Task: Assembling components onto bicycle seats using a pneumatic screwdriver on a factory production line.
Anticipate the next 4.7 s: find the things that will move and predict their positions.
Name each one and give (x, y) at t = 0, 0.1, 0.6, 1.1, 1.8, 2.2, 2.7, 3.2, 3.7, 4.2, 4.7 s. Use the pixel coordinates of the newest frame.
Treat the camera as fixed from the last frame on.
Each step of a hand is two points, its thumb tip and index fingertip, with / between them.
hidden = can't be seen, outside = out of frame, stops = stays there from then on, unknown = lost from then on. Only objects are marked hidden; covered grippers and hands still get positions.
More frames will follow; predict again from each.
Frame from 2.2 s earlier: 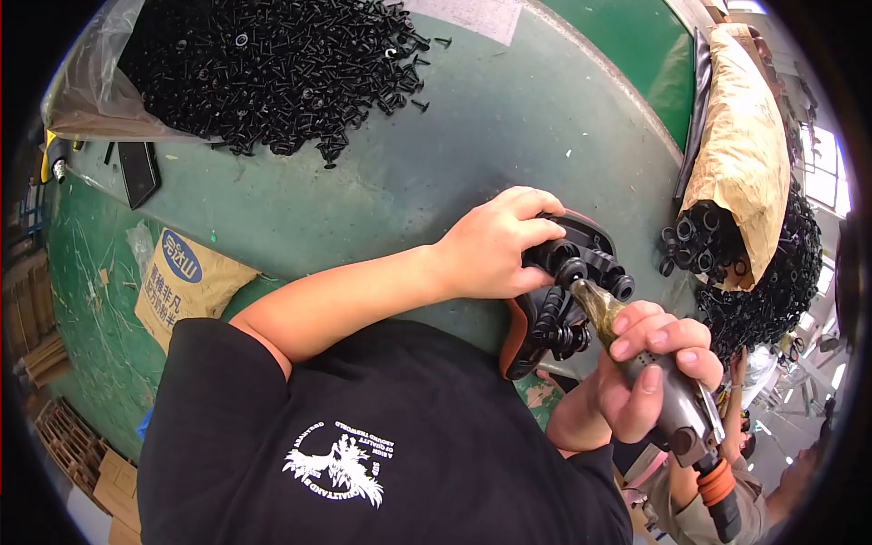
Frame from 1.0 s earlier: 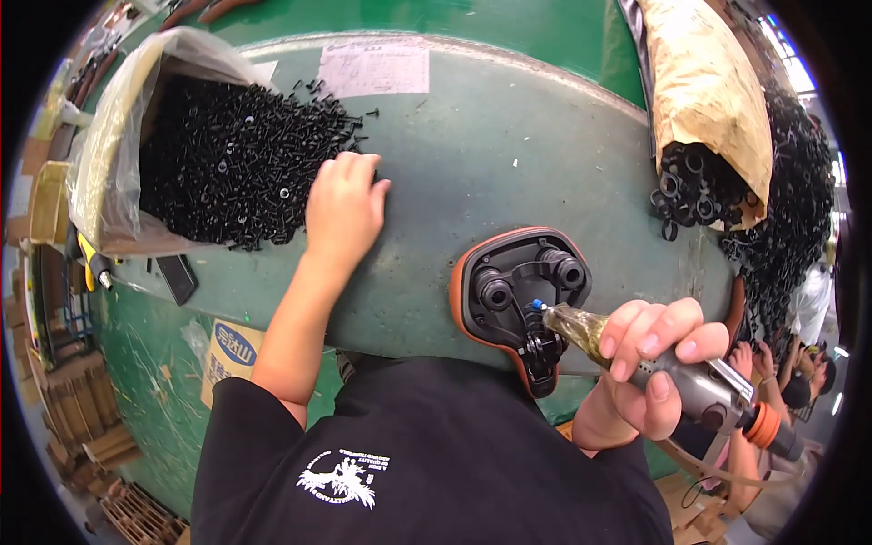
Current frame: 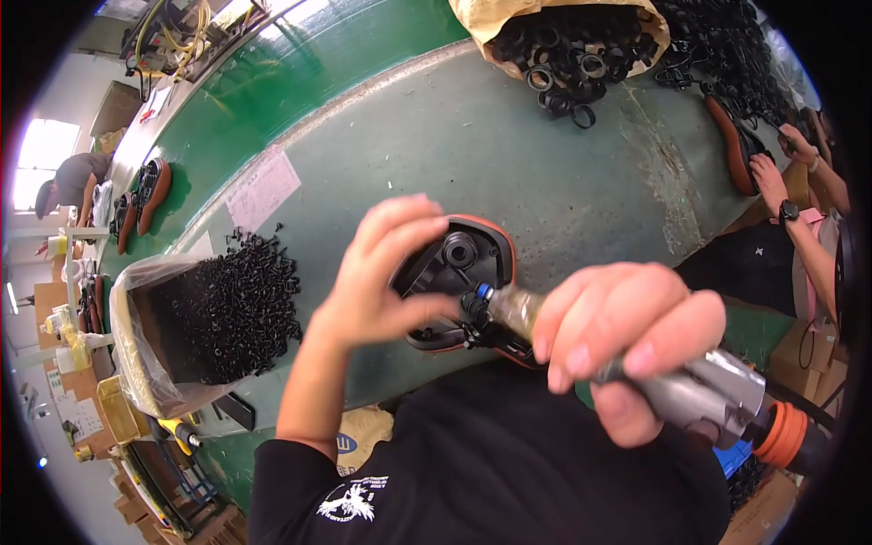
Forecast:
pneumatic screwdriver: (674, 379) (655, 369) (573, 325) (502, 262) (680, 238) (641, 200) (532, 303) (543, 414) (527, 408) (541, 419) (449, 395)
brown and black bicycle seat: (461, 286) (455, 293) (456, 300) (446, 306) (295, 193) (148, 194) stops
brown and black bicycle seat: (737, 146) (737, 146) (737, 146) (737, 146) (737, 146) (599, 157) (417, 283) (411, 294) (411, 294) (411, 294) (416, 288)
left hand: (456, 302)/(446, 229) (434, 273)/(437, 202) (462, 275)/(462, 238) (476, 274)/(459, 245) (262, 180)/(245, 172) (288, 271)/(278, 267) (296, 291)/(292, 292) (419, 385)/(424, 366) (425, 380)/(414, 364) (401, 391)/(412, 360) (400, 310)/(366, 291)
right hand: (589, 401)/(646, 363) (567, 367)/(615, 329) (488, 315)/(498, 283) (440, 266)/(439, 249) (641, 230)/(647, 210) (608, 217)/(609, 195) (530, 334)/(509, 320) (500, 467)/(541, 421) (456, 432)/(475, 395) (489, 470)/(484, 421) (413, 394)/(398, 364)

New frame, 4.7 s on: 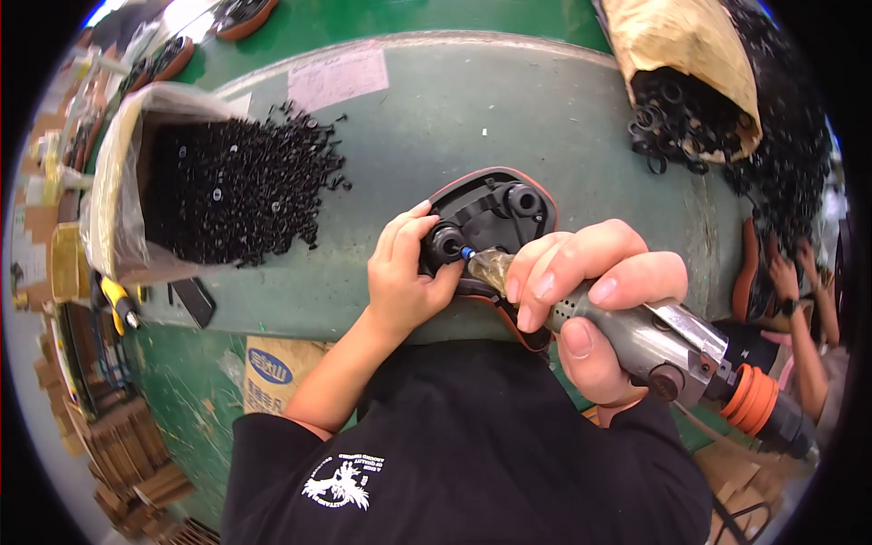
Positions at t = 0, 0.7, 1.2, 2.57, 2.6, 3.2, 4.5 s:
pneumatic screwdriver: (640, 338) (491, 320) (568, 355) (722, 322) (717, 315) (627, 252) (662, 248)
brown and black bicycle seat: (490, 238) (479, 249) (484, 263) (477, 265) (477, 266) (499, 285) (246, 12)
left hand: (451, 254)/(432, 219) (464, 258)/(440, 230) (448, 279)/(434, 247) (485, 233)/(512, 187) (486, 237)/(515, 194) (509, 252)/(515, 216) (356, 153)/(347, 129)
right hand: (564, 336)/(609, 293) (442, 293)/(460, 276) (521, 348)/(551, 310) (648, 301)/(698, 268) (643, 291)/(690, 255) (541, 240)/(559, 218) (624, 227)/(641, 210)

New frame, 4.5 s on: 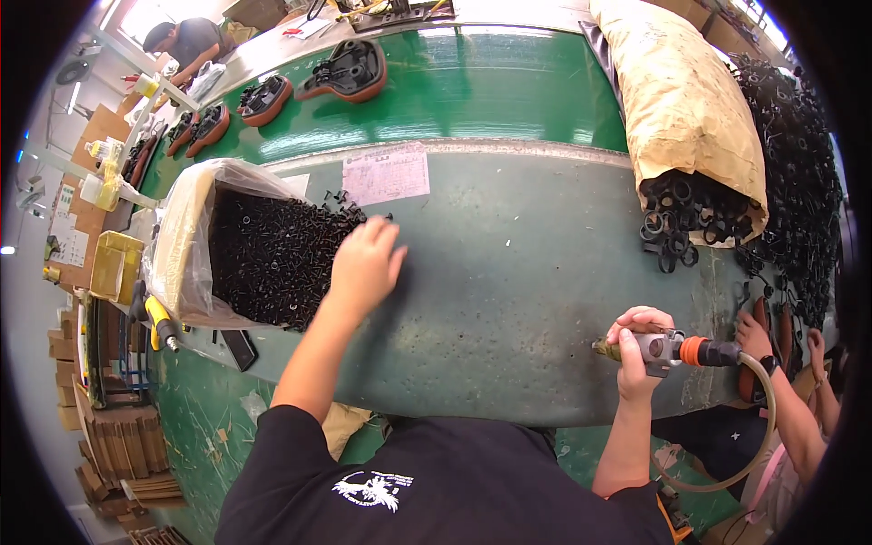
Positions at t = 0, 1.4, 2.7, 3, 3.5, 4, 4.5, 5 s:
pneumatic screwdriver: (654, 350) (630, 457) (569, 284) (570, 286) (571, 295) (588, 295) (630, 350) (689, 409)
left hand: (398, 252)/(392, 231) (480, 389)/(492, 382) unknown
right hand: (621, 332)/(637, 317) (569, 459)/(602, 437) (549, 285)/(547, 277) (547, 291)/(546, 282) (549, 300)/(547, 292) (563, 300)/(565, 294) (583, 352)/(602, 332) (659, 393)/(674, 381)

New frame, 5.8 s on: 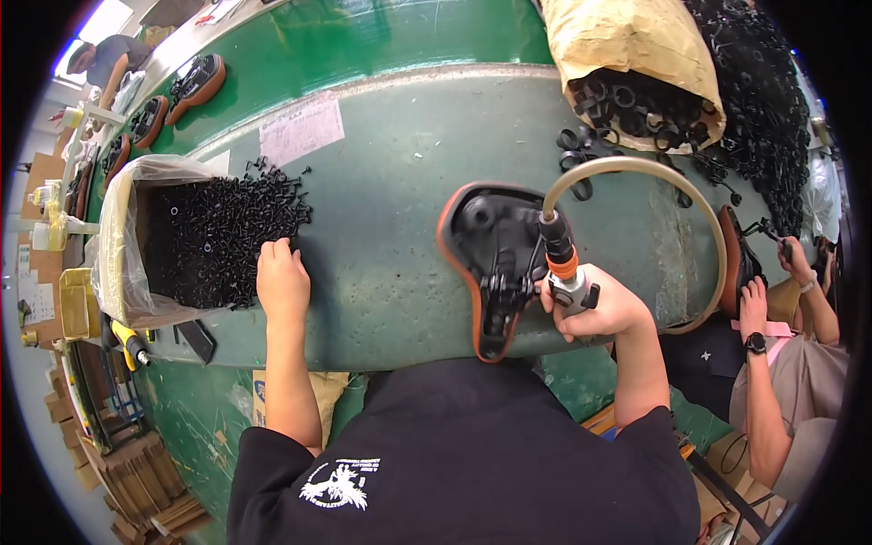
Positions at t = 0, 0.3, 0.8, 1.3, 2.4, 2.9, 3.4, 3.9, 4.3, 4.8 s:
pneumatic screwdriver: (568, 286) (666, 311) (616, 342) (491, 328) (608, 348) (643, 362) (644, 395) (657, 333) (601, 319) (581, 285)
brown and black bicycle seat: (496, 259) (483, 258) (485, 273) (472, 271) (478, 276) (478, 276) (478, 276) (487, 290) (476, 287) (445, 275)
left hand: (293, 253)/(285, 245) (318, 242)/(314, 228) (458, 261)/(450, 223) (465, 270)/(451, 233) (310, 224)/(302, 225) (439, 292)/(448, 282) (479, 313)/(494, 288) (479, 264)/(496, 232) (493, 268)/(493, 240) (498, 267)/(496, 239)
right hand: (564, 323)/(552, 305) (619, 340)/(630, 289) (561, 331)/(598, 293) (450, 308)/(459, 282) (556, 354)/(586, 314) (594, 370)/(638, 322) (586, 408)/(632, 378) (584, 309)/(617, 278) (530, 295)/(553, 268) (522, 270)/(542, 242)

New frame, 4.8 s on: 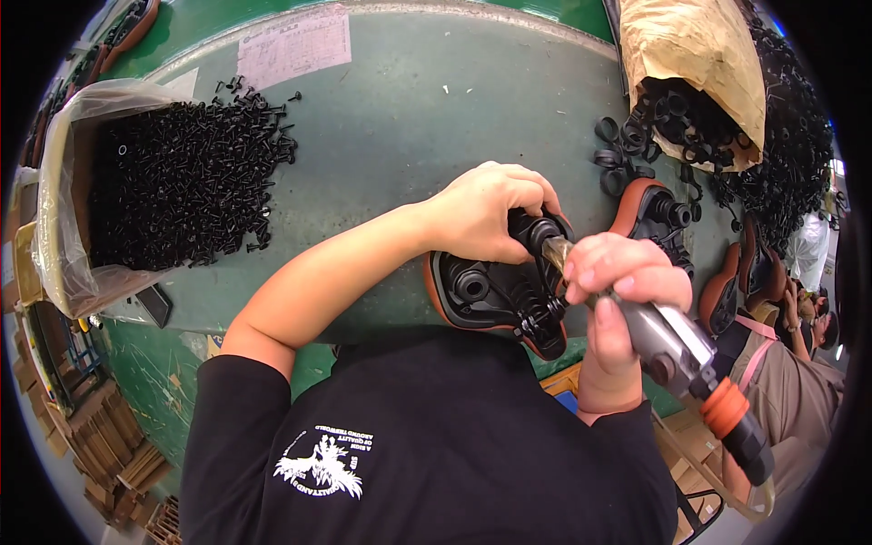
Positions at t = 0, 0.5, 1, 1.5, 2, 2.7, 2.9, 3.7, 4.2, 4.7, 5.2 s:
pneumatic screwdriver: (657, 338) (687, 366) (661, 312) (526, 319) (706, 395) (690, 432) (694, 445) (583, 360) (515, 332) (512, 323) (571, 417)
brown and black bicycle seat: (497, 279) (541, 321) hidden hidden hidden hidden hidden hidden hidden hidden hidden
brown and black bicycle seat: (654, 225) (654, 225) (652, 247) (520, 245) (516, 233) (516, 233) (516, 233) (496, 224) (490, 227) (491, 228) (480, 242)
left hand: (520, 251)/(526, 221) (514, 250)/(542, 218) (251, 55)/(245, 48) (267, 167)/(256, 170) (383, 238)/(385, 216) (474, 317)/(497, 302) (468, 292)/(482, 256) (461, 216)/(446, 175) (466, 217)/(458, 180) (476, 216)/(459, 181) (460, 263)/(438, 230)
right hand: (590, 295)/(631, 280) (632, 328)/(670, 302) (630, 303)/(642, 291) (518, 338)/(503, 311) (686, 398)/(725, 356) (631, 445)/(700, 406) (629, 460)/(692, 437) (510, 307)/(560, 288) (480, 305)/(507, 275) (460, 267)/(479, 251) (493, 369)/(529, 351)

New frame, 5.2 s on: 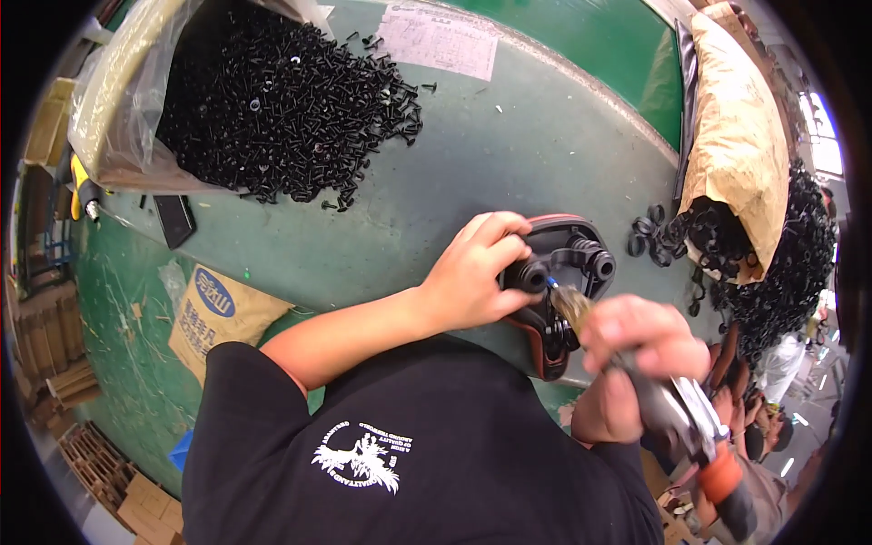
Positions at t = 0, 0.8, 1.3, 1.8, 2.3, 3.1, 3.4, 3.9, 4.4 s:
pneumatic screwdriver: (664, 402) (711, 452) (708, 451) (703, 397) (681, 343) (674, 395) (648, 388) (630, 396) (646, 382)
brown and black bicycle seat: (552, 279) (595, 297) (595, 307) (565, 298) (558, 302) (557, 82) outside stops
bunch of black plastic rings: (657, 236) (657, 236) (657, 236) (657, 236) (657, 236) (657, 236) (657, 236) (694, 285) (726, 322)
left hand: (528, 292)/(524, 258) (565, 349)/(586, 339) (562, 291)/(608, 244) (550, 274)/(573, 247) (564, 281)/(576, 251) (542, 36)/(526, 14) (623, 223)/(640, 174) (681, 271)/(679, 241) (542, 159)/(532, 142)
right hand: (604, 371)/(648, 354) (682, 464)/(717, 454) (677, 433)/(715, 432) (675, 365)/(706, 360) (635, 299)/(663, 297) (664, 367)/(682, 365) (639, 359)/(659, 359) (627, 365)/(649, 368) (632, 358)/(653, 355)

